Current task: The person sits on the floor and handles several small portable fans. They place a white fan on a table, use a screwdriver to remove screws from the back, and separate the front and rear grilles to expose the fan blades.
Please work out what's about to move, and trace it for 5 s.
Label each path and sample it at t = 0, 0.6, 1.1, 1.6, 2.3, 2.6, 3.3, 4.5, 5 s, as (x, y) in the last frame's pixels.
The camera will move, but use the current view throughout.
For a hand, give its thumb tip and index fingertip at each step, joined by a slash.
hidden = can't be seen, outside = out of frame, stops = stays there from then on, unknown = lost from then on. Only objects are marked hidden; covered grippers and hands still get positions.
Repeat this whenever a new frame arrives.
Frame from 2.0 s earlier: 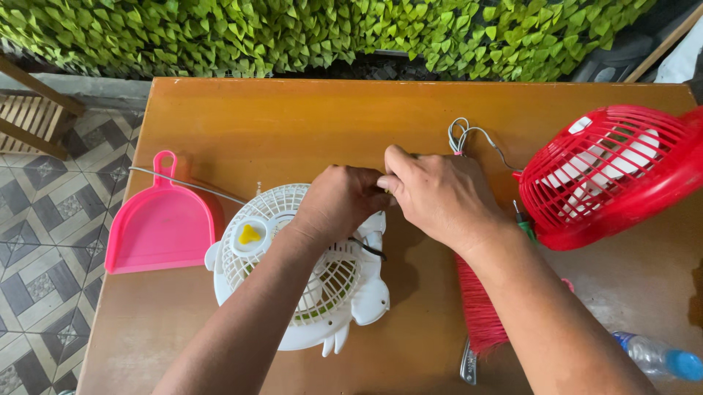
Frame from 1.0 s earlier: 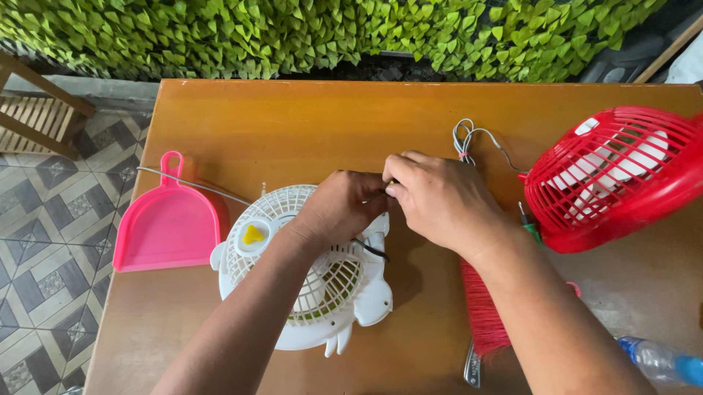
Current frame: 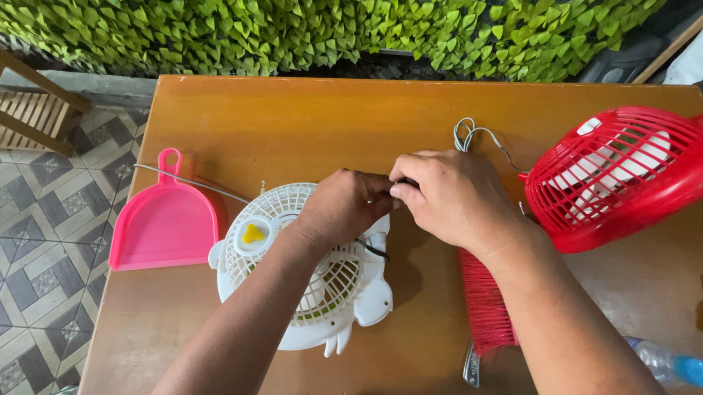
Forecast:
white fan body with rear grille and blades: (302, 267) (304, 265) (301, 264) (304, 264) (302, 264) (301, 264) (304, 263) (307, 266) (256, 264)
yellow and black screwdriver: (400, 183) (396, 186) (392, 184) (397, 187) (394, 181) (398, 185) (398, 189) hidden (240, 195)
left hand: (393, 207)/(391, 198) (393, 205)/(394, 196) (389, 204)/(385, 197) (390, 202)/(396, 189) (391, 202)/(392, 191) (387, 203)/(387, 193) (396, 204)/(396, 193) (287, 179)/(286, 168) (139, 178)/(130, 165)
right hand: (390, 189)/(398, 182) (391, 183)/(397, 180) (392, 183)/(396, 177) (399, 184)/(389, 163) (390, 188)/(395, 175) (401, 189)/(390, 139) (402, 186)/(387, 177) (396, 188)/(404, 194) (248, 185)/(241, 173)

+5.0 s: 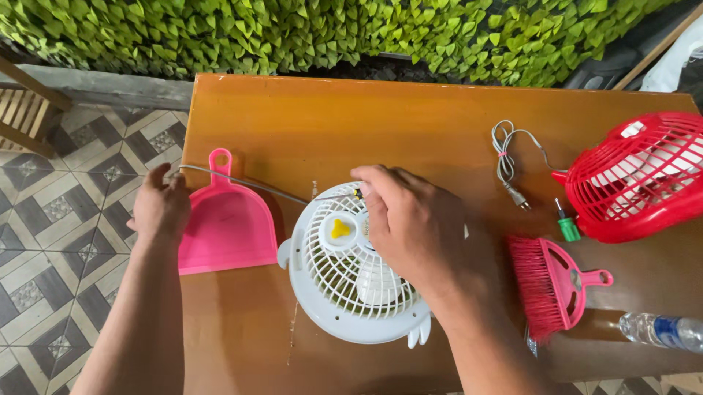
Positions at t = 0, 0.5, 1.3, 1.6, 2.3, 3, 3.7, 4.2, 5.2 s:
white fan body with rear grille and blades: (357, 261) (348, 259) (389, 255) (410, 258) (415, 254) (399, 263) (395, 259) (406, 258) (395, 265)
yellow and black screwdriver: (358, 194) (284, 214) (486, 182) (519, 200) (509, 210) hidden hidden hidden (506, 207)
left hand: (181, 180)/(168, 166) (173, 148)/(162, 140) (416, 132)/(413, 77) (441, 213)/(418, 182) (451, 244)/(432, 203) (445, 247)/(427, 200) (444, 244)/(425, 201) (453, 232)/(429, 192) (393, 259)/(356, 187)
right hand: (367, 184)/(358, 172) (296, 205)/(287, 194) (503, 192)/(493, 168) (524, 193)/(522, 193) (513, 198)/(527, 203) (499, 200)/(476, 181) (488, 208)/(461, 180) (469, 211)/(453, 173) (510, 193)/(511, 190)

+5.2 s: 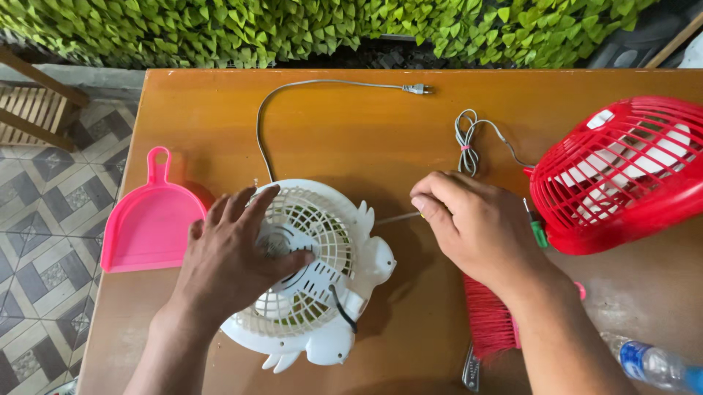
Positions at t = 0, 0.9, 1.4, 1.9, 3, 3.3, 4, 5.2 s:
white fan body with rear grille and blades: (299, 269) (315, 272) (281, 284) (283, 287) (293, 279) (289, 280) stops
yellow and black screwdriver: (413, 214) (388, 245) hidden hidden hidden hidden hidden hidden
left hand: (306, 261)/(273, 186) (352, 255)/(316, 194) (341, 254)/(307, 189) (340, 248)/(319, 191) (382, 242)/(378, 234) (380, 245)/(376, 235) (381, 244)/(380, 236) (378, 241)/(383, 226)
right hand: (417, 199)/(422, 195) (390, 241)/(403, 238) (382, 238)/(357, 219) (377, 237)/(335, 195) (386, 231)/(406, 216) (385, 229)/(384, 221) (404, 236)/(383, 223) (384, 222)/(404, 212)

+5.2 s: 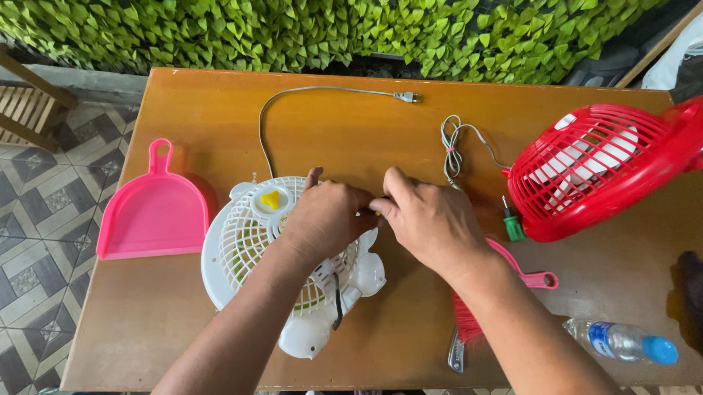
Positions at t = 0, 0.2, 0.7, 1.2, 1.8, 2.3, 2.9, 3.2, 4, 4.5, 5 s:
yellow and black screwdriver: hidden hidden (366, 210) (369, 209) (374, 205) (378, 202) (369, 204) (370, 203) (371, 204) (398, 205) (470, 257)
left hand: (370, 224)/(374, 211) (372, 227)/(372, 219) (372, 224)/(372, 213) (373, 226)/(375, 212) (370, 224)/(370, 210) (372, 223)/(376, 209) (372, 223)/(372, 203) (371, 222)/(371, 207) (371, 218)/(370, 205) (371, 221)/(373, 201) (248, 204)/(227, 168)
right hand: (376, 204)/(395, 195) (386, 207)/(374, 193) (369, 208)/(385, 199) (368, 203)/(380, 199) (374, 206)/(389, 201) (375, 208)/(370, 181) (368, 199)/(377, 190) (372, 202)/(381, 191) (375, 202)/(364, 189) (404, 198)/(411, 192) (483, 254)/(492, 243)

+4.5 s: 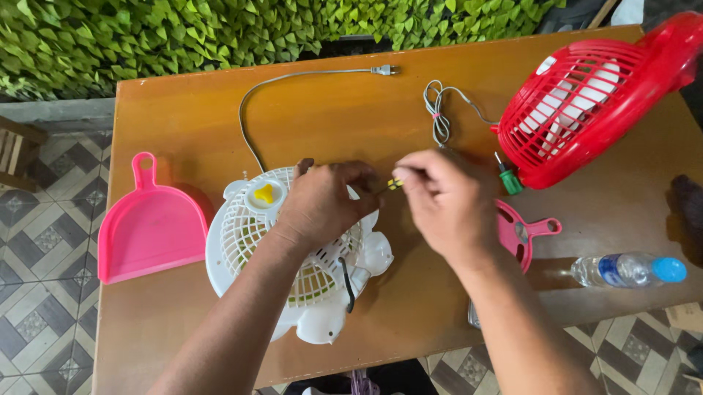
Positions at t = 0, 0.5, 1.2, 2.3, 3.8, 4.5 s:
white fan body with rear grille and blades: (292, 248) (302, 250) (290, 193) (415, 203) (421, 212) (558, 201)
white and green front fan grille: hidden hidden (211, 199) (389, 195) (191, 138) (498, 129)
yellow and black screwdriver: (394, 183) (474, 224) (494, 215) stops
left hand: (373, 201)/(371, 182) (248, 206)/(220, 175) (214, 198)/(186, 163) (468, 278)/(466, 229) (63, 241)/(84, 198) (460, 187)/(508, 139)
right hand: (402, 171)/(408, 164) (485, 215)/(492, 203) (374, 219)/(369, 176) (466, 224)/(443, 213) (472, 244)/(495, 218) (650, 243)/(684, 185)

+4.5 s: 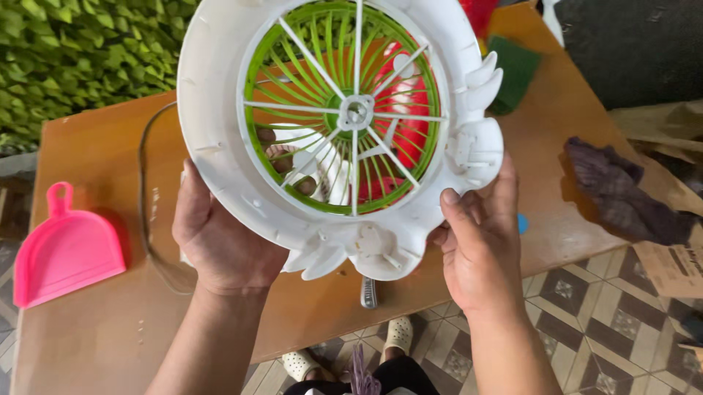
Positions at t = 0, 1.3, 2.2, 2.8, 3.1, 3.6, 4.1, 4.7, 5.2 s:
white fan body with rear grille and blades: (319, 165) (246, 160) (78, 145) (105, 150) (116, 148) (135, 144) (59, 144) outside outside
white and green front fan grille: (343, 115) (570, 158) (570, 158) (570, 158) (570, 158) (570, 158) hidden hidden hidden
small metal screw: hidden (315, 264) (315, 264) (315, 264) (315, 264) (315, 264) (343, 264) hidden hidden
left hand: (181, 156)/(247, 115) (229, 175)/(215, 174) (22, 185)/(19, 168) (47, 191)/(50, 187) (67, 194)/(60, 179) (85, 191)/(81, 174) outside/(5, 178) outside outside
right hand: (447, 197)/(483, 141) (553, 223)/(555, 219) (351, 269)/(353, 260) (351, 266)/(348, 256) (364, 282)/(359, 273) (352, 285)/(351, 278) (271, 247)/(271, 243) (170, 275)/(169, 266) (148, 215)/(134, 190)

